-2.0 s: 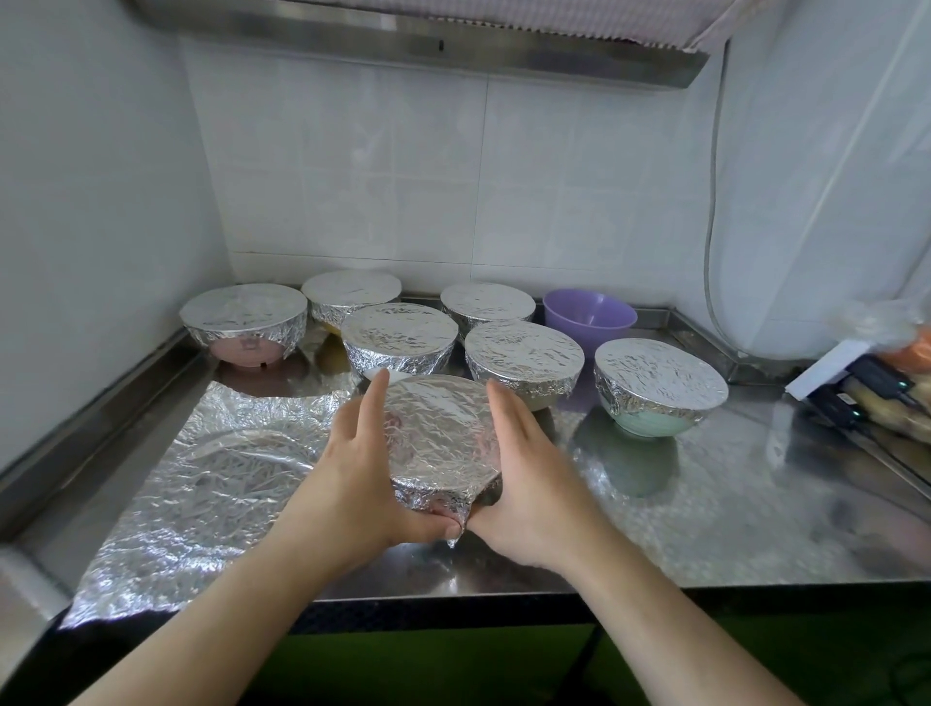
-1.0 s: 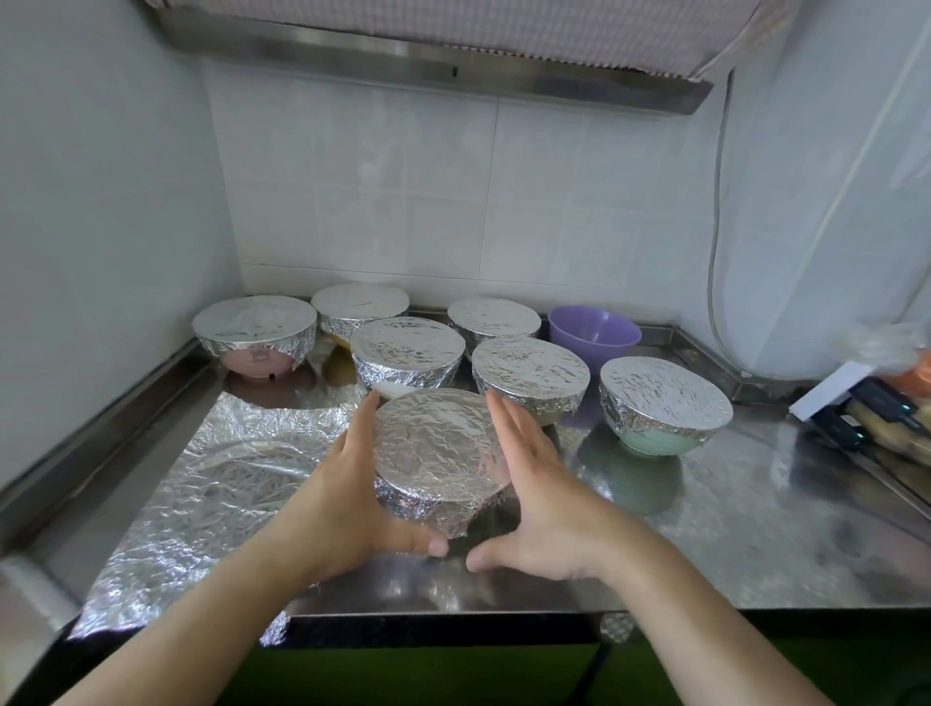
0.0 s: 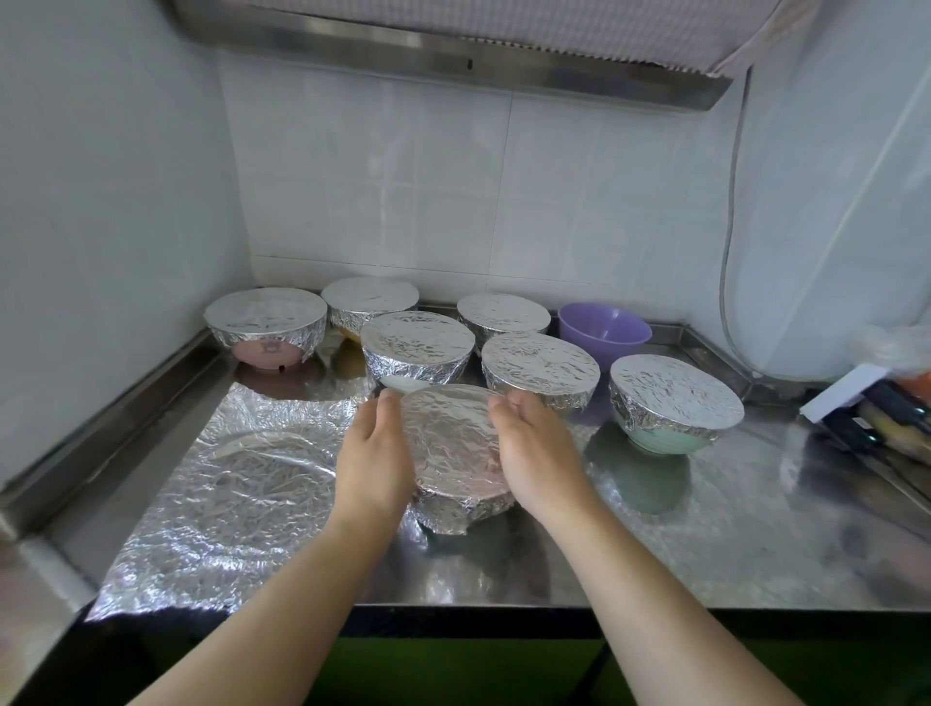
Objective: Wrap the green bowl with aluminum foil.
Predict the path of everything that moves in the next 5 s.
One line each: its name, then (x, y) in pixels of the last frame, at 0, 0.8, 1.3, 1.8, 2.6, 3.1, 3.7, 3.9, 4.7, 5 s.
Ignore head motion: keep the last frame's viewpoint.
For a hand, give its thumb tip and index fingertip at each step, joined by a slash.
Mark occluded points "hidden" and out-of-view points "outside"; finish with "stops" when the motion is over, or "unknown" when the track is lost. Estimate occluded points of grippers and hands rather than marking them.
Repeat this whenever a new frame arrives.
green bowl covered with foil: (454, 457) (453, 462) (458, 461) (471, 466) (476, 468) (477, 468) (468, 481) (467, 474) (474, 468) (473, 468)
left hand: (386, 392)/(405, 397) (414, 402)/(408, 390) (394, 418)/(397, 398) (417, 409)/(406, 394) (445, 414)/(404, 388) (441, 421)/(418, 398) (454, 395)/(452, 407) (445, 443)/(426, 437) (527, 498)/(446, 391) (529, 525)/(438, 380)
right hand: (496, 393)/(496, 423) (510, 380)/(507, 417) (514, 411)/(497, 398) (519, 394)/(496, 393) (533, 403)/(513, 432) (526, 417)/(508, 407) (470, 390)/(469, 418) (483, 382)/(484, 421) (521, 402)/(507, 437) (514, 404)/(500, 410)

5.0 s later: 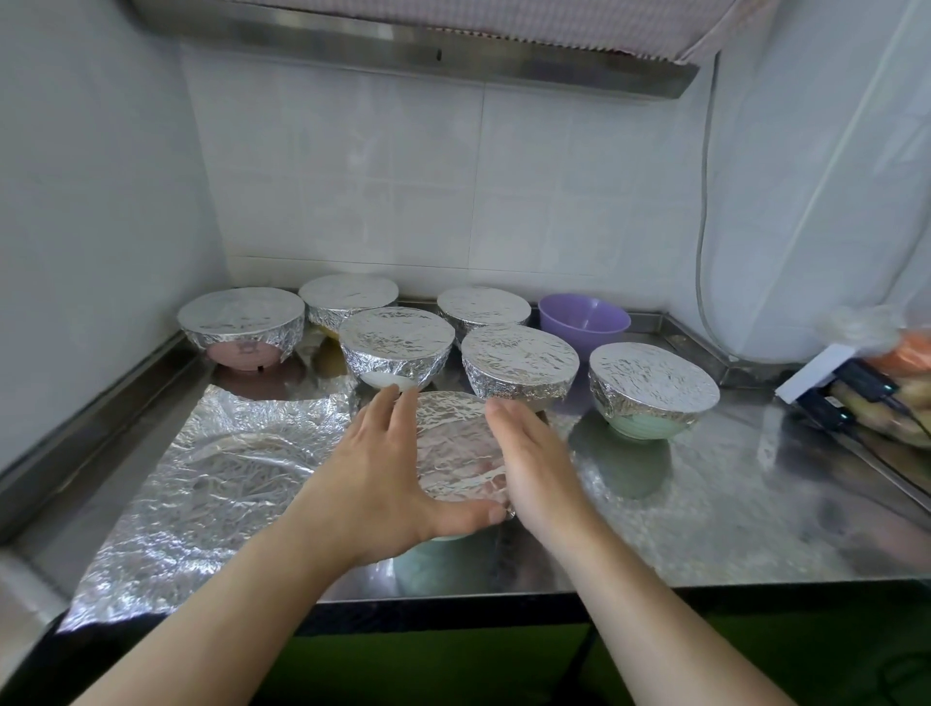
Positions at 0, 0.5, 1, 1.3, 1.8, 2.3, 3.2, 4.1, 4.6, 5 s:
green bowl covered with foil: (451, 460) (452, 459) (446, 457) (459, 457) (450, 459) (461, 461) (493, 459) (833, 243) (758, 262) (741, 278)
left hand: (506, 513)/(414, 373) (499, 518)/(424, 374) (404, 418)/(385, 389) (381, 431)/(385, 405) (364, 421)/(373, 425) (379, 431)/(412, 426) (399, 423)/(450, 412) (678, 271)/(699, 295) (682, 280)/(686, 298) (661, 295)/(667, 305)
right hand: (491, 394)/(478, 401) (527, 422)/(499, 406) (531, 387)/(505, 382) (520, 404)/(502, 387) (525, 423)/(496, 415) (537, 425)/(501, 418) (555, 420)/(521, 412) (837, 290)/(796, 284) (777, 303)/(758, 298) unknown

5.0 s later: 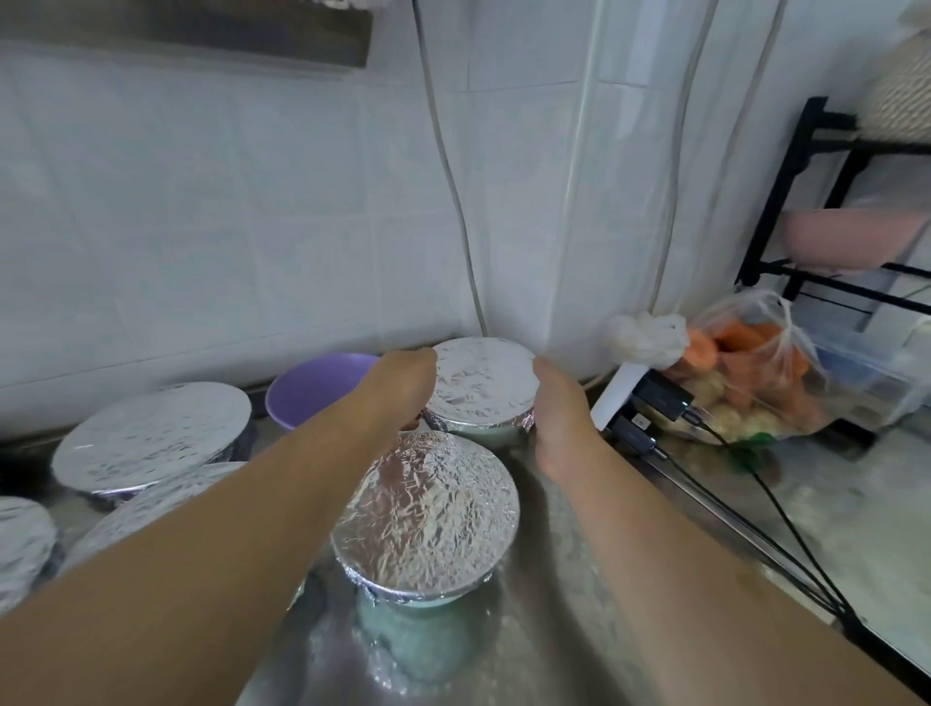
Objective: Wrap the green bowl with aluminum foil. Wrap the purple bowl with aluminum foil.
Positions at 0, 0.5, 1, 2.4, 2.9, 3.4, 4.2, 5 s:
green bowl covered with foil: (482, 389) (474, 386) (489, 395) (481, 413) stops
purple bowl: (319, 392) (319, 392) (319, 392) (319, 392) (333, 406) (290, 332) hidden hidden
left hand: (425, 355)/(432, 372) (421, 360)/(417, 389) (441, 348)/(445, 372) (319, 371)/(336, 388) unknown

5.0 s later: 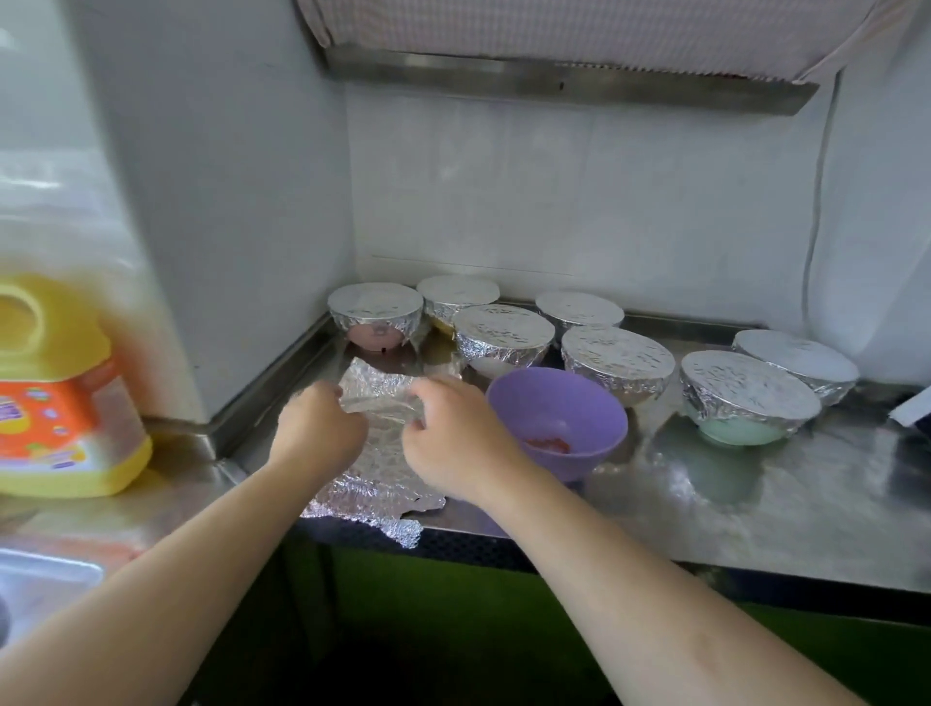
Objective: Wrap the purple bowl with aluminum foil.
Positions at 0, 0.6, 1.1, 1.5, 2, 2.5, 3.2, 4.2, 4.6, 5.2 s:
aluminum foil sheet: (381, 451) (370, 435) (359, 373) (536, 353) (575, 378) (574, 394) (585, 403) (569, 442) (561, 432) (572, 427)
left hand: (345, 418)/(342, 407) (325, 424)/(317, 443) (311, 374)/(308, 394) (450, 332)/(444, 355) (475, 367)/(470, 387) (470, 386)/(472, 400) (543, 364)/(545, 348) (544, 416)/(537, 375) (553, 394)/(569, 368) (563, 390)/(551, 365)
right hand: (414, 417)/(410, 393) (389, 468)/(403, 428) (441, 373)/(464, 343) (591, 369)/(587, 375) (623, 387)/(635, 390) (619, 409)/(641, 414) (598, 364)/(595, 350) (552, 382)/(544, 364) (556, 384)/(557, 380) (564, 398)/(567, 358)

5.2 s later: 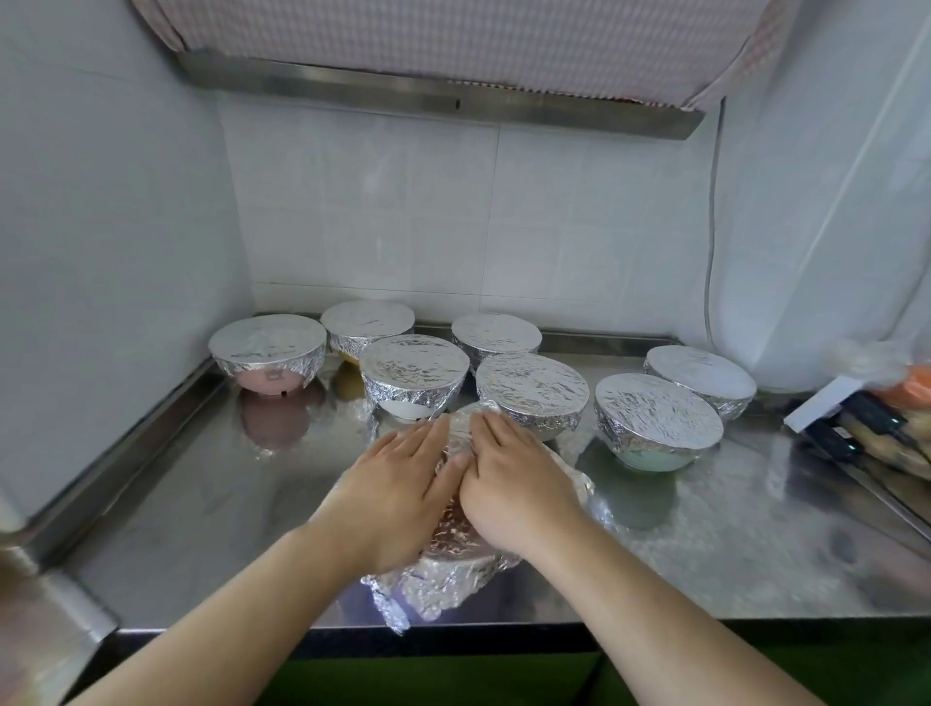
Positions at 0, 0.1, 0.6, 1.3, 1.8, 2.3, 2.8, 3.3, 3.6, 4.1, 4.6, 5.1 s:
purple bowl: hidden hidden hidden (423, 573) (402, 574) (381, 575) hidden hidden hidden hidden hidden hidden
aluminum foil sheet: (454, 527) (448, 527) (473, 544) (458, 543) (469, 557) (448, 545) (438, 544) (451, 553) (467, 572) (446, 541) (449, 517) (450, 526)
left hand: (461, 455)/(456, 415) (456, 462)/(460, 414) (466, 473)/(448, 431) (443, 464)/(437, 442) (451, 464)/(433, 453) (436, 450)/(427, 453) (424, 453)/(415, 452) (443, 465)/(447, 428) (444, 467)/(430, 435) (433, 447)/(413, 411) (436, 454)/(416, 420) (413, 465)/(408, 475)
right hand: (471, 451)/(476, 402) (462, 450)/(457, 398) (454, 454)/(452, 409) (446, 462)/(440, 414) (450, 457)/(441, 418) (450, 444)/(453, 410) (445, 442)/(448, 404) (439, 442)/(425, 404) (449, 454)/(466, 407) (446, 428)/(455, 408) (450, 429)/(459, 402) (446, 429)/(442, 402)

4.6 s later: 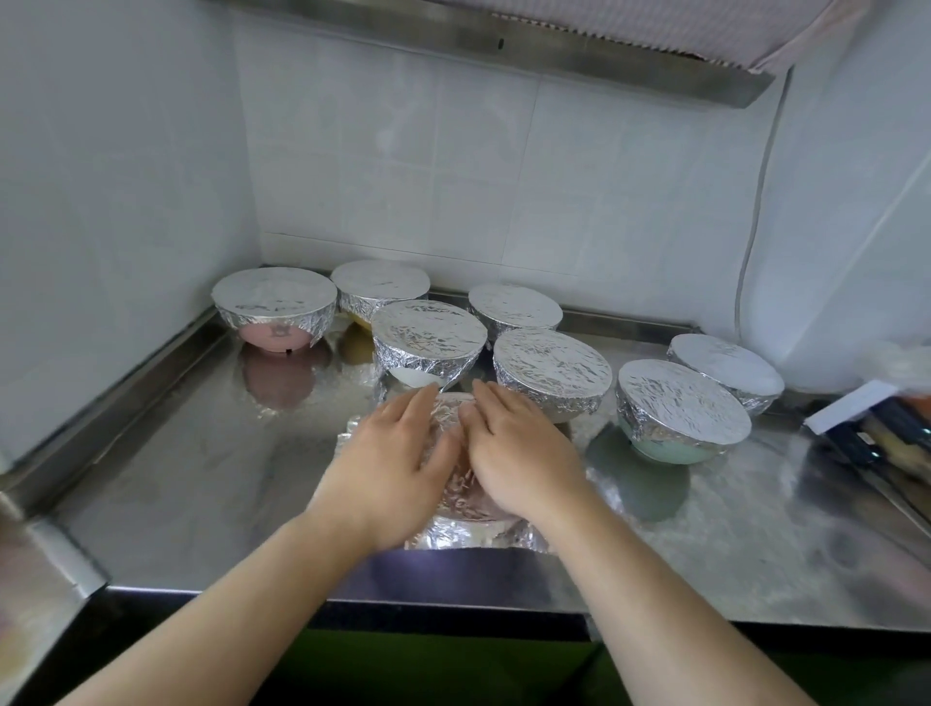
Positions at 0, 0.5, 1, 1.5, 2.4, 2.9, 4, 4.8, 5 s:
aluminum foil sheet: (463, 495) (462, 504) (469, 506) (468, 516) (463, 506) (474, 500) (466, 478) (472, 511) (464, 499)
left hand: (455, 429)/(433, 390) (428, 438)/(420, 447) (442, 437)/(438, 426) (459, 423)/(431, 396) (447, 430)/(442, 433) (470, 421)/(446, 383) (427, 419)/(412, 384) (441, 433)/(449, 421) (417, 456)/(418, 455)
right hand: (470, 403)/(478, 375) (465, 402)/(460, 374) (477, 411)/(477, 388) (462, 417)/(479, 388) (462, 409)/(467, 392) (477, 406)/(470, 404) (505, 413)/(487, 389) (456, 409)/(439, 408) (457, 402)/(448, 403)

